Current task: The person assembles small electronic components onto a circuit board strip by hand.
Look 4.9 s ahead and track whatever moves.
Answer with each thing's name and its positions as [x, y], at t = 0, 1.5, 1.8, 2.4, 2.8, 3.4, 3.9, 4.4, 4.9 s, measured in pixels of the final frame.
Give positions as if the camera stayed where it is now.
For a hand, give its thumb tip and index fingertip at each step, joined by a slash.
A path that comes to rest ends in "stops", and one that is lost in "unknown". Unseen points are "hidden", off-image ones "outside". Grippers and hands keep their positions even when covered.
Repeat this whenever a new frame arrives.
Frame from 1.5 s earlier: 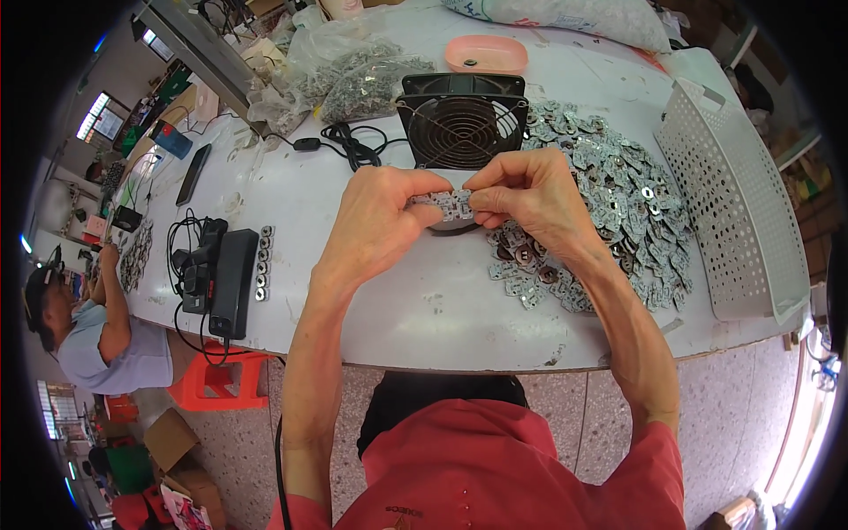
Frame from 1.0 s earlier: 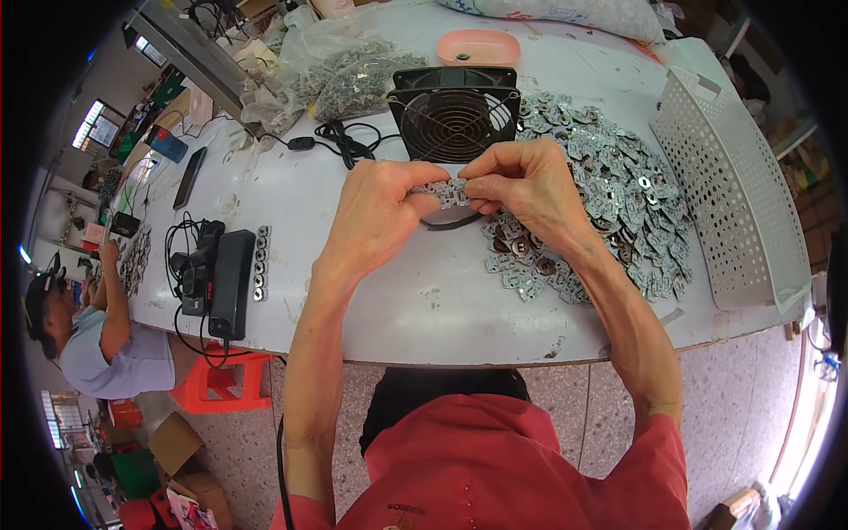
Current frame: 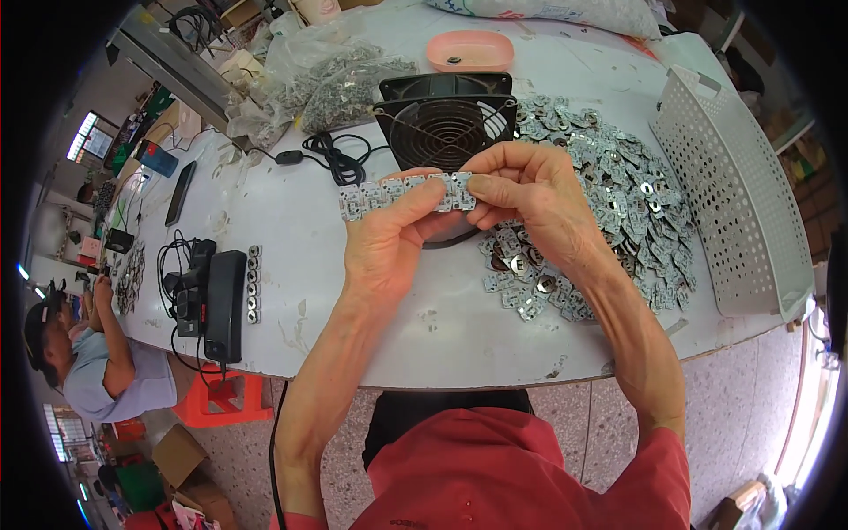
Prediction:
left hand: [427, 185]/[430, 169] [438, 194]/[437, 180] [439, 196]/[440, 181] [446, 197]/[442, 182] [440, 194]/[438, 179] [434, 193]/[432, 180] [433, 186]/[432, 178] stops

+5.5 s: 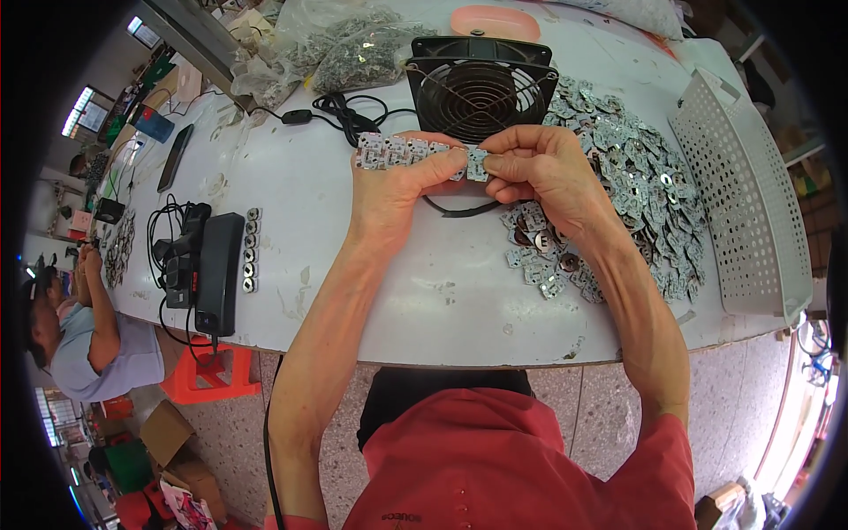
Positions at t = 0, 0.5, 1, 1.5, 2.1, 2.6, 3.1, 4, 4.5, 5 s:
white circuit board strip: [419, 154] [417, 150] [421, 150] [416, 151] [412, 150] [413, 149] [411, 149] [421, 160] [462, 164] [429, 145]
silver coin cell battery: hidden hidden hidden hidden hidden hidden hidden hidden [546, 118] [498, 155]
left hand: [461, 152]/[455, 145] [460, 149]/[454, 141] [463, 149]/[458, 143] [458, 152]/[451, 146] [450, 148]/[447, 140] [445, 146]/[446, 138] [446, 143]/[449, 136] [471, 159]/[461, 151] [508, 185]/[501, 174] [467, 135]/[469, 131]

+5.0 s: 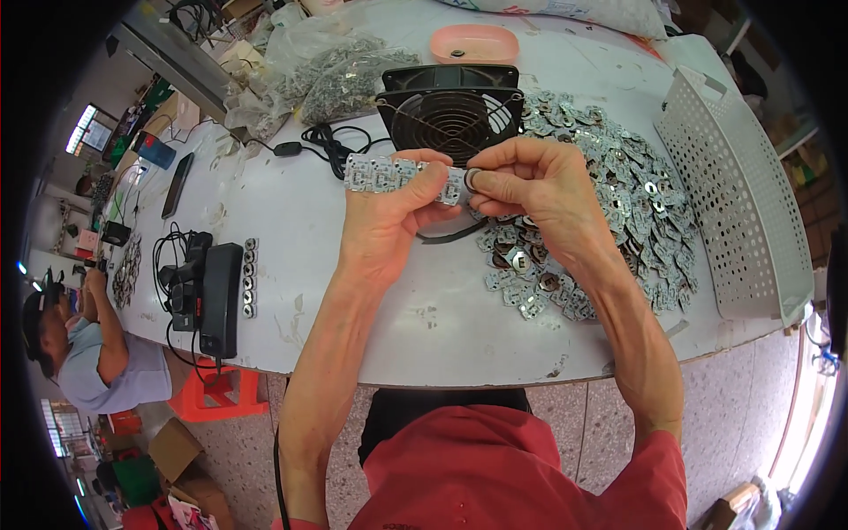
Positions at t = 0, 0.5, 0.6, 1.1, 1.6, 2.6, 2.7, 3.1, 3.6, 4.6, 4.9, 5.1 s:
white circuit board strip: [401, 176] [405, 180] [407, 180] [424, 174] [420, 177] [422, 176] [421, 178] [422, 179] [423, 174] [416, 171] stops
left hand: [436, 165]/[440, 159] [445, 174]/[443, 165] [446, 176]/[445, 169] [432, 162]/[437, 159] [427, 176]/[436, 167] [442, 177]/[442, 165] [441, 177]/[441, 165] [443, 181]/[443, 170] [443, 178]/[443, 168] [434, 176]/[431, 166] stops

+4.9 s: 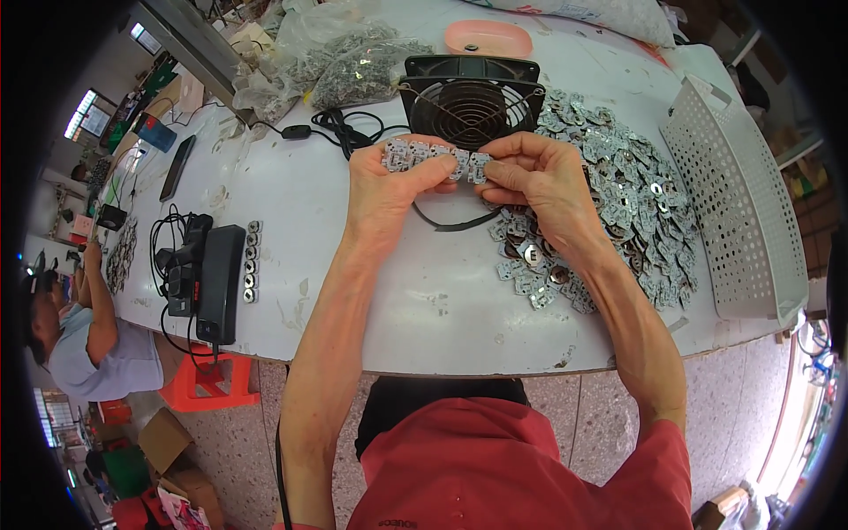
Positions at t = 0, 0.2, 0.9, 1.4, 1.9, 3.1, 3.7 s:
left hand: [450, 160]/[447, 151] [451, 161]/[449, 150] [457, 171]/[453, 157] [460, 169]/[461, 154] [461, 172]/[464, 156] [452, 169]/[452, 158] [445, 158]/[441, 153]

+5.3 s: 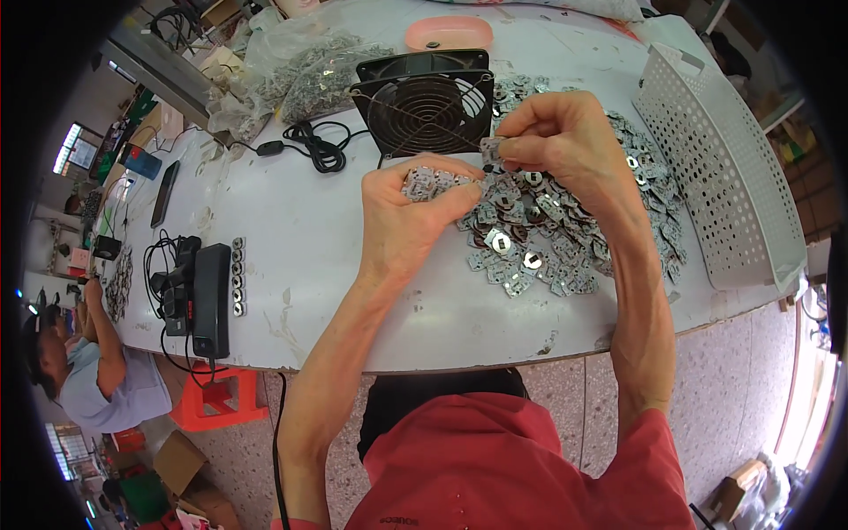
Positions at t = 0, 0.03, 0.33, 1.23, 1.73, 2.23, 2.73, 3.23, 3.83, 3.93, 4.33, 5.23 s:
white circuit board strip: [435, 183] [432, 182] [444, 184] [400, 164] [402, 165] [404, 163] [407, 164] [410, 171] [411, 167] [410, 166] [408, 167] [414, 186]
small single circuit board: [492, 151] [483, 157] [485, 178] hidden hidden hidden hidden hidden hidden hidden hidden hidden
left hand: [472, 190]/[470, 178] [472, 190]/[470, 177] [478, 193]/[476, 178] [419, 155]/[418, 152] [426, 160]/[423, 155] [421, 153]/[423, 152] [402, 153]/[416, 153] [427, 169]/[427, 158] [426, 166]/[426, 156] [423, 166]/[423, 157] [413, 158]/[418, 158] [439, 185]/[438, 171]
right hand: [504, 148]/[502, 141] [497, 154]/[495, 147] [502, 178]/[499, 171] [462, 162]/[461, 158] [457, 169]/[455, 160] [454, 163]/[453, 156] [449, 163]/[446, 160] [455, 168]/[451, 167] [454, 169]/[450, 163] [453, 169]/[449, 162] [449, 165]/[448, 159] [454, 174]/[452, 168]

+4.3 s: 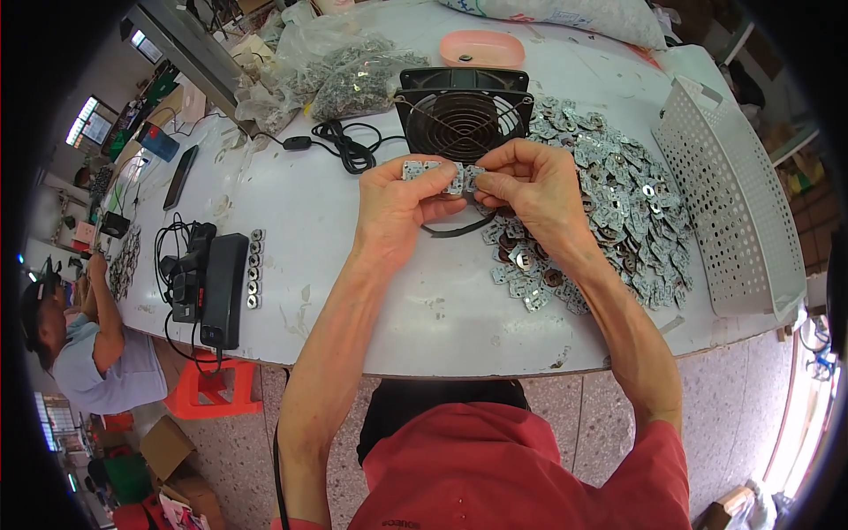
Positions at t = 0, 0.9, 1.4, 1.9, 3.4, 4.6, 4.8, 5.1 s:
white circuit board strip: [441, 175] [446, 194] [446, 203] [494, 208] [468, 190] [460, 181] stops
left hand: [448, 167]/[452, 167] [471, 196]/[470, 182] [465, 189]/[469, 187] [512, 205]/[511, 196] [463, 182]/[466, 173] stops
right hand: [481, 178]/[480, 172] [486, 186]/[483, 181] [487, 186]/[486, 185] [536, 128]/[529, 128] [489, 185]/[484, 176] stops

